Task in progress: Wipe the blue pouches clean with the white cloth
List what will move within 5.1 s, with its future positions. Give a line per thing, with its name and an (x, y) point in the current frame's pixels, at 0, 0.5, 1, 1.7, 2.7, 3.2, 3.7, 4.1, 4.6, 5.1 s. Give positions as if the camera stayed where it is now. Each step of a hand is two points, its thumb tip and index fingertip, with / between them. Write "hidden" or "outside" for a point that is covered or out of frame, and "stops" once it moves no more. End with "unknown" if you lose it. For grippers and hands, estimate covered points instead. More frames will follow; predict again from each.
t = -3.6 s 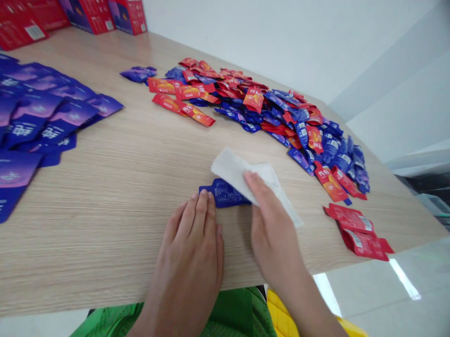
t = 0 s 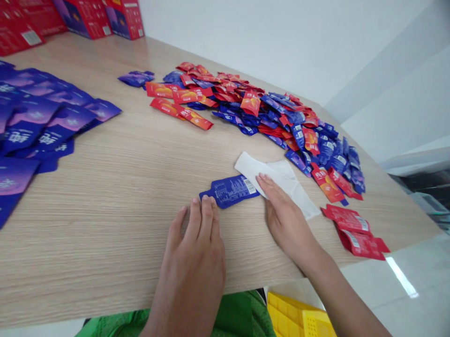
white cloth: (278, 183) (279, 182) (266, 178) (286, 182) (288, 184) stops
blue pouch: (299, 163) (299, 163) (299, 163) (299, 163) (299, 163) (299, 163) (299, 163) (295, 160) (295, 155) (286, 147)
left hand: (213, 238)/(214, 205) (212, 238)/(213, 204) (213, 239)/(215, 204) (214, 224)/(215, 198) unknown
right hand: (267, 200)/(254, 177) (267, 200)/(253, 176) (261, 201)/(244, 177) (277, 197)/(265, 178) (273, 199)/(261, 180) (270, 200)/(259, 179) (305, 173)/(298, 166) (295, 163)/(296, 161) (299, 162)/(296, 166) (311, 153)/(301, 153)

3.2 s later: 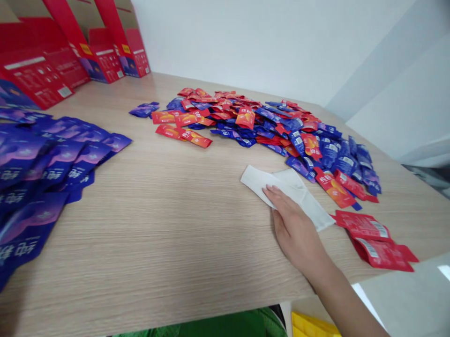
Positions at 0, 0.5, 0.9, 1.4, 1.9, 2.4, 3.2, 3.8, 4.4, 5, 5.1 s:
white cloth: (287, 193) (288, 196) (288, 196) (288, 196) (288, 196) (288, 196) (277, 188) (240, 175) (251, 201) (242, 197) (241, 200)
blue pouch: (300, 168) (300, 168) (298, 166) (297, 161) (280, 160) (229, 206) (231, 218) (237, 210) (230, 219) (226, 219) (226, 218)
right hand: (274, 210)/(261, 190) (307, 180)/(300, 173) (298, 170)/(300, 167) (301, 169)/(299, 172) (303, 164)/(294, 164) (258, 191)/(240, 201) (275, 203)/(276, 187) (261, 207)/(242, 186) (255, 225)/(232, 195) (246, 224)/(227, 196) (238, 228)/(216, 202)

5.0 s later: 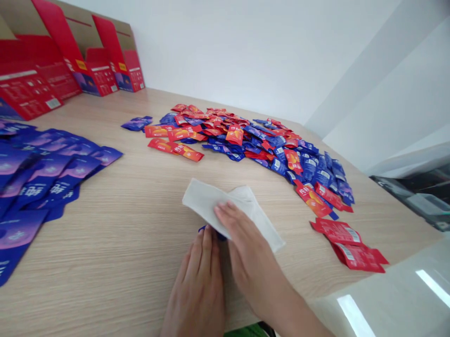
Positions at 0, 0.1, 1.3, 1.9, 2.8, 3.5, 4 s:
white cloth: (232, 211) (232, 213) (255, 208) (274, 207) (265, 207) (241, 208) (229, 213)
blue pouch: (217, 233) (217, 232) (223, 222) (230, 218) (226, 219) (220, 225) hidden
right hand: (236, 238)/(217, 210) (229, 242)/(207, 216) (241, 228)/(231, 207) (255, 220)/(248, 201) (246, 223)/(237, 204) (240, 230)/(227, 207) (232, 233)/(217, 212)

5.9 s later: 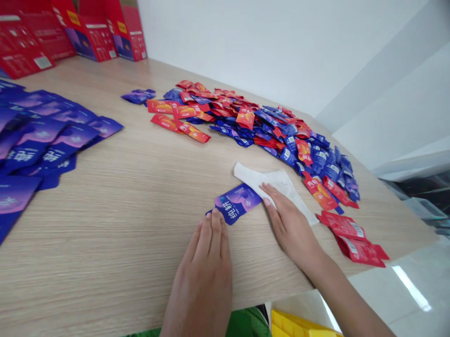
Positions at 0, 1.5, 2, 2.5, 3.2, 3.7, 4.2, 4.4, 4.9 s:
white cloth: (274, 190) (272, 188) (272, 180) (257, 191) (275, 196) (271, 194) (249, 195) (271, 196) (274, 196)
blue pouch: (236, 203) (238, 202) (232, 198) (229, 204) (229, 203) (229, 202) (224, 206) (229, 202) (230, 201)
left hand: (218, 257)/(222, 221) (226, 228)/(224, 203) (213, 204)/(221, 201) (209, 241)/(212, 210) (206, 250)/(212, 217) (207, 249)/(212, 215) (210, 246)/(214, 215) (210, 246)/(214, 213) (207, 249)/(214, 215)
right hand: (260, 206)/(253, 188) (265, 198)/(256, 184) (285, 189)/(272, 182) (260, 208)/(248, 187) (262, 209)/(258, 189) (260, 209)/(257, 192) (245, 216)/(234, 196) (259, 208)/(252, 189) (260, 206)/(254, 188)

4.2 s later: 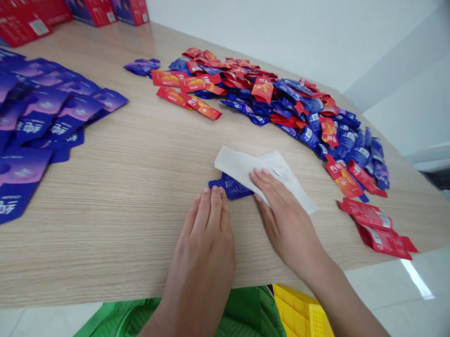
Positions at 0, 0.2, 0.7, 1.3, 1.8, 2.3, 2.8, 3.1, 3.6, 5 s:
white cloth: (264, 176) (288, 178) (292, 178) (268, 174) (265, 171) (237, 172) (241, 173) (285, 173) (289, 173) (283, 168)
blue pouch: (236, 186) (241, 182) (242, 182) (239, 185) (239, 185) (226, 194) (228, 195) (242, 183) stops
left hand: (221, 225)/(225, 195) (221, 225)/(225, 194) (218, 228)/(225, 195) (220, 227)/(226, 195) (221, 226)/(225, 194) (220, 228)/(225, 196) (219, 229)/(225, 196) (219, 229)/(226, 196) (220, 229)/(226, 195) (233, 201)/(229, 173)
right hand: (258, 198)/(247, 177) (274, 190)/(267, 170) (275, 188)/(269, 169) (258, 190)/(249, 168) (257, 191)/(246, 168) (245, 195)/(229, 173) (248, 196)/(233, 175) (267, 184)/(261, 166) (272, 184)/(266, 166) (280, 179)/(270, 166)

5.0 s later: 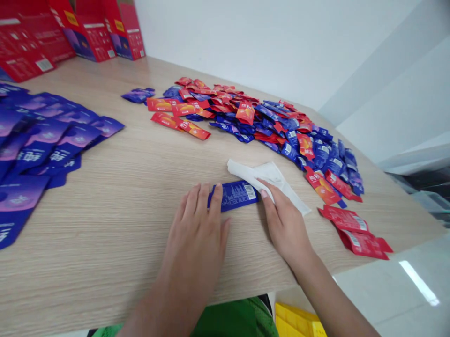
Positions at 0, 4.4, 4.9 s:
right hand: (264, 192)/(256, 180) (263, 196)/(259, 195) (262, 196)/(257, 197)

